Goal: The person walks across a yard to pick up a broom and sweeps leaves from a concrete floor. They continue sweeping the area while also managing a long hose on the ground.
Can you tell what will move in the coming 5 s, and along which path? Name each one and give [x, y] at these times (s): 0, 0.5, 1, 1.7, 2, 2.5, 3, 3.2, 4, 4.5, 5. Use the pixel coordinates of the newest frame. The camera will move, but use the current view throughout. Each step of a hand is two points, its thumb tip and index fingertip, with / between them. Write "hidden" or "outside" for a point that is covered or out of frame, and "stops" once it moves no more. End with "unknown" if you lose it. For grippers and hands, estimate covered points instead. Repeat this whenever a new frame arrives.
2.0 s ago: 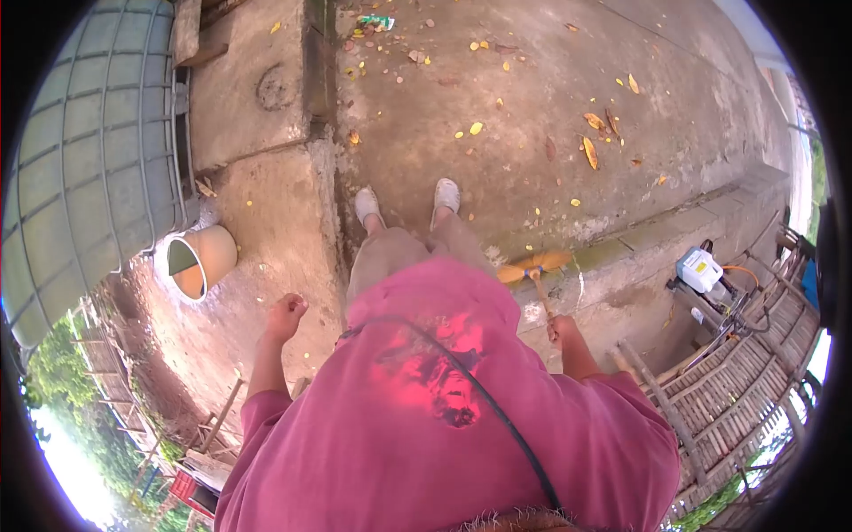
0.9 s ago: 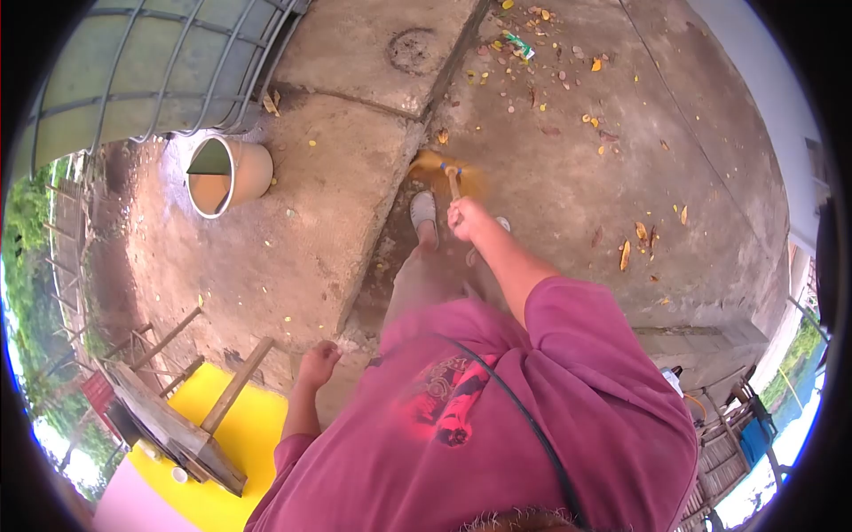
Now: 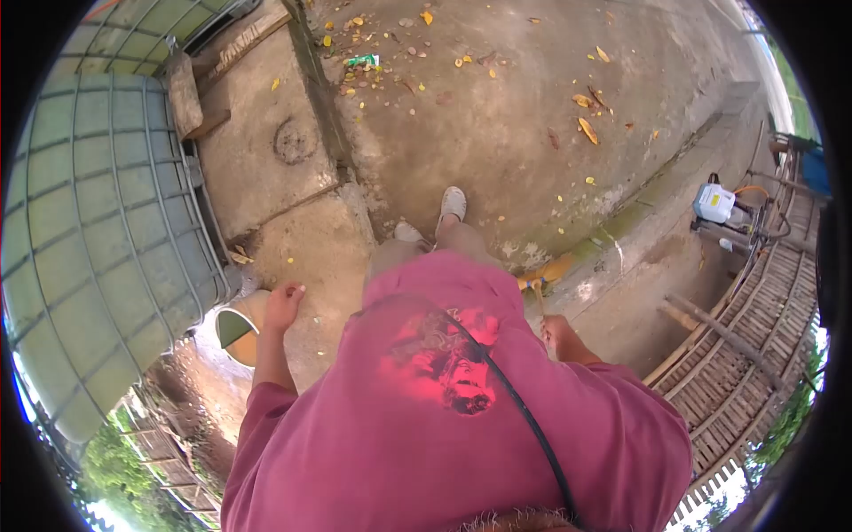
straw broom with wooden handle: [537, 285] [504, 124] [523, 218] [541, 121] [595, 250] [651, 182] [682, 262] [658, 186] [615, 145] [635, 180] [605, 107]
left hand: [303, 290]/[299, 291] [326, 205]/[320, 202] [271, 187]/[267, 188] [330, 104]/[324, 106] [419, 68]/[411, 67] [535, 98]/[525, 94] [578, 90]/[567, 86] [534, 86]/[522, 84] [541, 66]/[530, 63] [493, 105]/[479, 102] [505, 89]/[490, 87]
right hand: [542, 317]/[540, 320] [533, 239]/[532, 238] [512, 241]/[511, 245] [553, 235]/[551, 231] [573, 298]/[571, 302] [653, 282]/[650, 277] [695, 329]/[695, 329] [691, 285]/[687, 287] [635, 238]/[631, 238] [637, 215]/[636, 220] [640, 203]/[638, 202]

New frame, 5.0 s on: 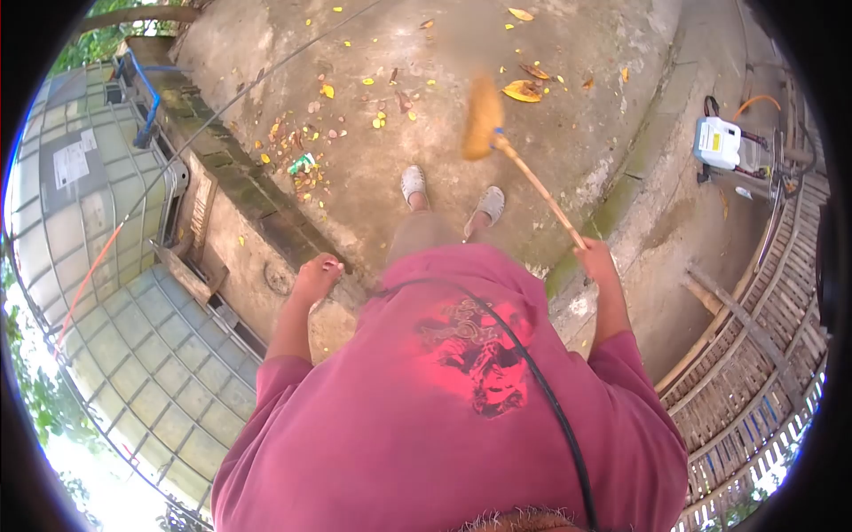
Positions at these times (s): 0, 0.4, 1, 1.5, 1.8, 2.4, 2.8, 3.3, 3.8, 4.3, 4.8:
straw broom with wooden handle: [502, 142] [556, 193] [307, 75] [610, 189] [579, 125] [632, 116] [530, 25] outside [648, 94] [681, 81] outside
left hand: [341, 269]/[335, 265] [303, 290]/[300, 290] [296, 285]/[296, 288] [298, 184]/[294, 186] [370, 145]/[362, 143] [349, 111]/[341, 113] [305, 102]/[300, 107] [338, 60]/[332, 65] [465, 3]/[452, 5] [477, 19]/[462, 23] [453, 21]/[441, 29]
right hand: [576, 249]/[576, 245] [567, 220]/[567, 225] [405, 128]/[409, 131] [617, 247]/[616, 255] [581, 174]/[580, 179] [657, 189]/[657, 193] [548, 67]/[549, 74] [560, 27]/[558, 29] [657, 130]/[655, 135] [716, 147]/[716, 151] [595, 15]/[591, 17]

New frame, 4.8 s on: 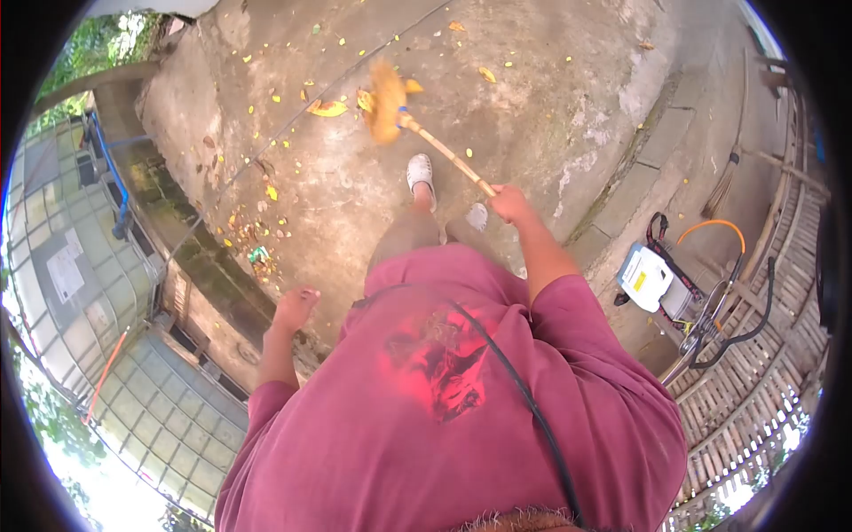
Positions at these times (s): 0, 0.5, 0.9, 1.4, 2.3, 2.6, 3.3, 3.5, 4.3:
straw broom with wooden handle: [406, 121] [548, 157] [347, 82] [650, 178] [638, 138] outside [658, 96] [658, 100] [659, 60]
left hand: [317, 295]/[312, 294] [298, 267]/[296, 267] [318, 256]/[312, 257] [479, 167]/[467, 164] [418, 145]/[407, 147] [362, 168]/[354, 173] [412, 53]/[403, 57] [490, 19]/[477, 20] [526, 6]/[512, 7]
right hand: [495, 203]/[494, 197] [581, 212]/[584, 216] [447, 140]/[445, 143] [666, 244]/[665, 246] [655, 181]/[657, 185] [500, 35]/[502, 41] [686, 155]/[683, 160] [669, 136]/[668, 142] [692, 137]/[690, 139]

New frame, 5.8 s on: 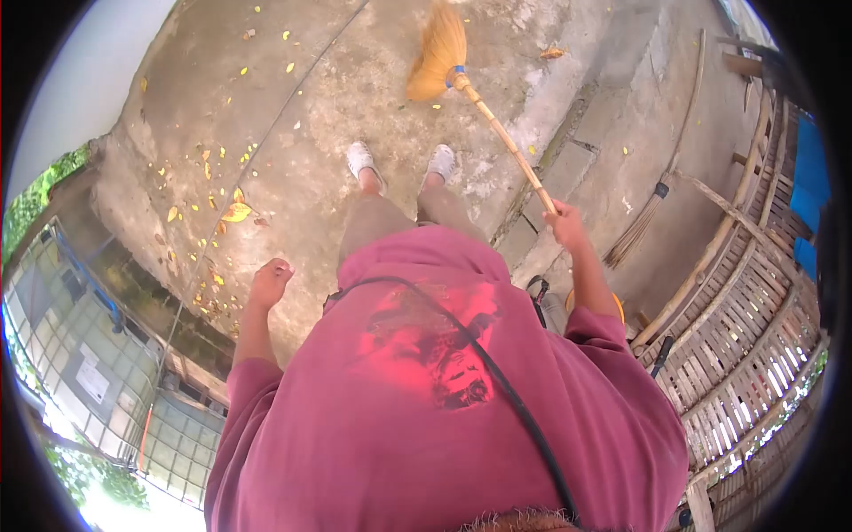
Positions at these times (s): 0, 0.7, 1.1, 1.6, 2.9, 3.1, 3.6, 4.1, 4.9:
straw broom with wooden handle: [462, 82] [332, 102] [303, 83] [581, 66] outside outside outside outside hidden
left hand: [291, 269]/[286, 267] [273, 316]/[271, 317] [269, 277]/[269, 278] [346, 183]/[340, 183] [306, 55]/[299, 65] [333, 36]/[326, 43] outside outside outside
right hand: [547, 214]/[547, 208] [380, 137]/[383, 144] [433, 141]/[432, 130] [592, 104]/[595, 110] outside outside outside outside unknown

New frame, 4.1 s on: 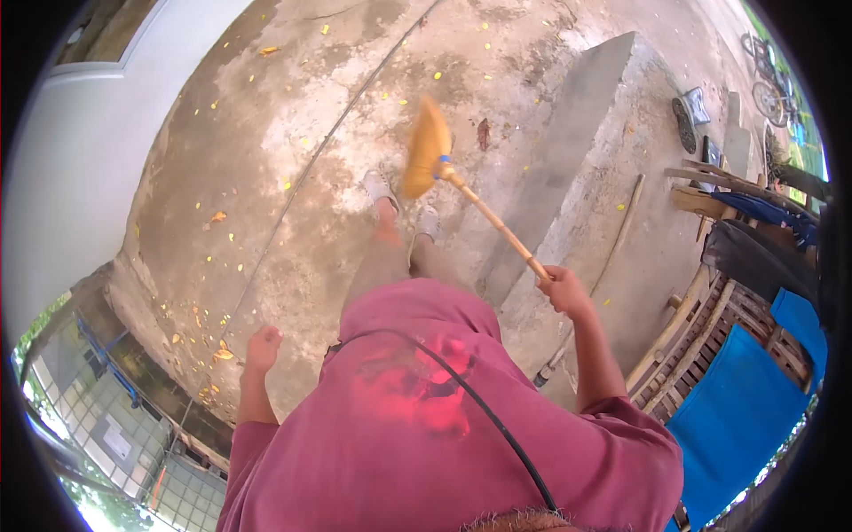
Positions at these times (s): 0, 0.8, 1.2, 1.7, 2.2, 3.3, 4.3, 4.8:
straw broom with wooden handle: [449, 173] [483, 77] [505, 71] [673, 120] [645, 175] [604, 53] [534, 95] [335, 45]
left hand: [281, 335]/[278, 335] [272, 232]/[270, 235] [373, 216]/[366, 218] [356, 140]/[350, 141] [322, 149]/[316, 150] [371, 183]/[361, 186] [307, 165]/[303, 170] [309, 218]/[304, 225]
right hand: [538, 279]/[535, 275] [574, 171]/[572, 169] [547, 129]/[546, 133] [750, 283]/[744, 272] [690, 300]/[688, 291] [721, 187]/[714, 182] [568, 153]/[570, 157] [433, 69]/[432, 73]

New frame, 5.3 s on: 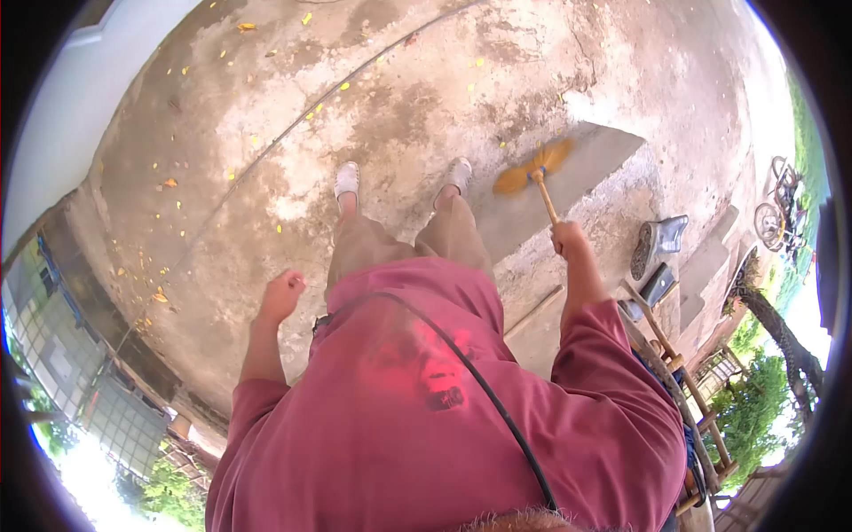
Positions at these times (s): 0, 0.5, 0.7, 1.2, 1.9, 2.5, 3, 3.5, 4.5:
straw broom with wooden handle: [538, 176] [487, 99] [560, 176] [491, 38] [479, 24] [638, 110] outside [661, 72] [683, 55]
left hand: [302, 283]/[298, 280] [318, 235]/[311, 233] [323, 246]/[316, 246] [314, 132]/[307, 131] [426, 214]/[412, 214] [458, 145]/[443, 144] outside/[459, 0] [530, 42]/[516, 45] [587, 48]/[572, 50]
right hand: [546, 226]/[547, 230] [560, 222]/[556, 221] [579, 250]/[580, 254] [578, 166]/[573, 162] [540, 90]/[535, 94] [646, 161]/[646, 162] [626, 42]/[623, 42] [672, 95]/[674, 97] [690, 76]/[693, 78]

